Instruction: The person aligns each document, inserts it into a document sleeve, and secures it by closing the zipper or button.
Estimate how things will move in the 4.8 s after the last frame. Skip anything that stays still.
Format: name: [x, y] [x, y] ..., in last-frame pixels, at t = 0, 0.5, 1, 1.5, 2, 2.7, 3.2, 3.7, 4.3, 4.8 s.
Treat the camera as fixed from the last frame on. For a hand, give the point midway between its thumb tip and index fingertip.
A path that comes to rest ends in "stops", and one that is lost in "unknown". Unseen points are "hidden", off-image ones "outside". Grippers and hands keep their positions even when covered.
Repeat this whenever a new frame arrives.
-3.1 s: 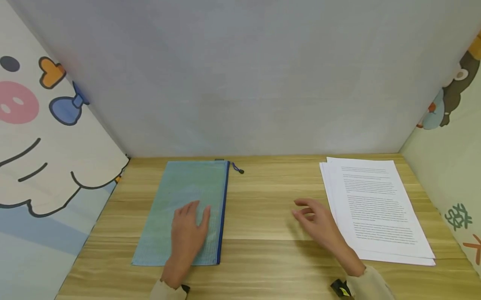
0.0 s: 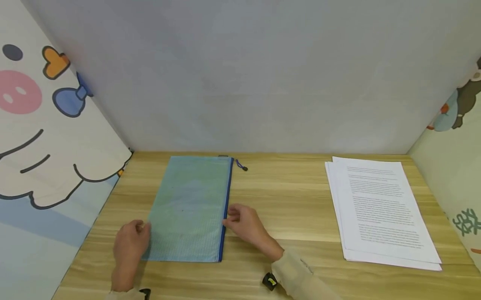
translucent blue mesh zipper document sleeve: [190, 204] [190, 204] [189, 205] [190, 206] [195, 206] [204, 205] [210, 204] [219, 203] [234, 204] [247, 205]
left hand: [148, 219] [147, 220] [148, 222] [149, 221] [153, 220] [161, 219] [169, 218] [178, 218] [192, 220] [205, 220]
right hand: [224, 211] [224, 211] [223, 211] [224, 212] [230, 213] [239, 213] [246, 211] [255, 211] [269, 214] [282, 216]

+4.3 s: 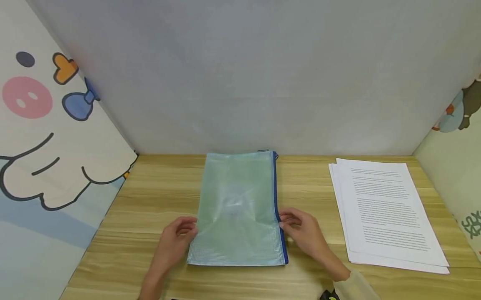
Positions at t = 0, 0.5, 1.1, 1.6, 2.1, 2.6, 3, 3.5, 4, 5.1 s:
translucent blue mesh zipper document sleeve: [238, 206] [250, 206] [264, 208] [268, 212] [268, 214] stops
left hand: [197, 221] [209, 221] [221, 222] [226, 225] [226, 226] [224, 229] [223, 224] [227, 214] [232, 203] [244, 188]
right hand: [273, 215] [285, 217] [298, 219] [302, 221] [303, 223] [302, 225] [303, 221] [303, 205] [302, 196] [297, 178]

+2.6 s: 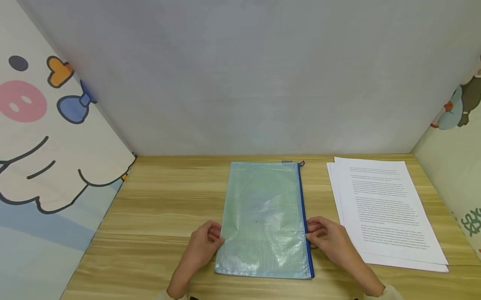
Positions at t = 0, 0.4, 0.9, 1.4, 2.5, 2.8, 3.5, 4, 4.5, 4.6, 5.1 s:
left hand: [221, 230] [221, 225] [225, 215] [230, 204] [241, 189] [245, 186] [254, 181] [257, 180] [259, 180] [259, 179] [263, 174]
right hand: [300, 225] [301, 221] [301, 205] [300, 195] [295, 178] [294, 175] [292, 172] stops

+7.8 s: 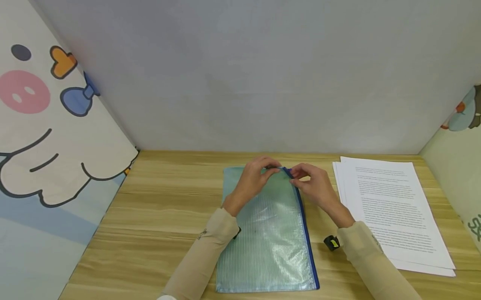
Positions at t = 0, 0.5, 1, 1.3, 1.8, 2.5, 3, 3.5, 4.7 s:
left hand: [275, 168] [276, 169] [275, 170] [275, 170] [275, 170] [273, 170] [272, 170] [273, 170] [261, 162]
right hand: [285, 176] [285, 172] [282, 171] [284, 171] [284, 171] [285, 174] [285, 176] [286, 178] [293, 192]

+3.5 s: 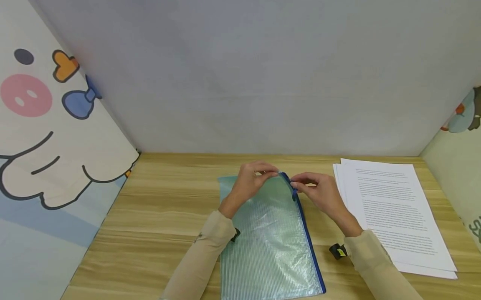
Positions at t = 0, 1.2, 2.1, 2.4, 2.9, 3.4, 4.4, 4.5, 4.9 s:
left hand: [273, 172] [262, 163] [258, 162] [256, 161] [253, 160] [253, 160] [246, 157] stops
right hand: [287, 180] [293, 194] [298, 203] [299, 206] [302, 211] [305, 215] [313, 224] [314, 225] [319, 230]

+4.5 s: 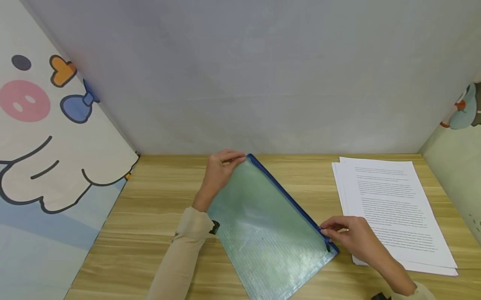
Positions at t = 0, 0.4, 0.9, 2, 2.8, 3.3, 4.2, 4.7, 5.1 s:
left hand: [243, 157] [241, 156] [238, 157] [233, 157] [239, 162] [242, 163] [245, 164] [246, 163] [247, 161]
right hand: [314, 226] [319, 230] [324, 235] [329, 240] [322, 225] [309, 208] [286, 191] [280, 189] [282, 190]

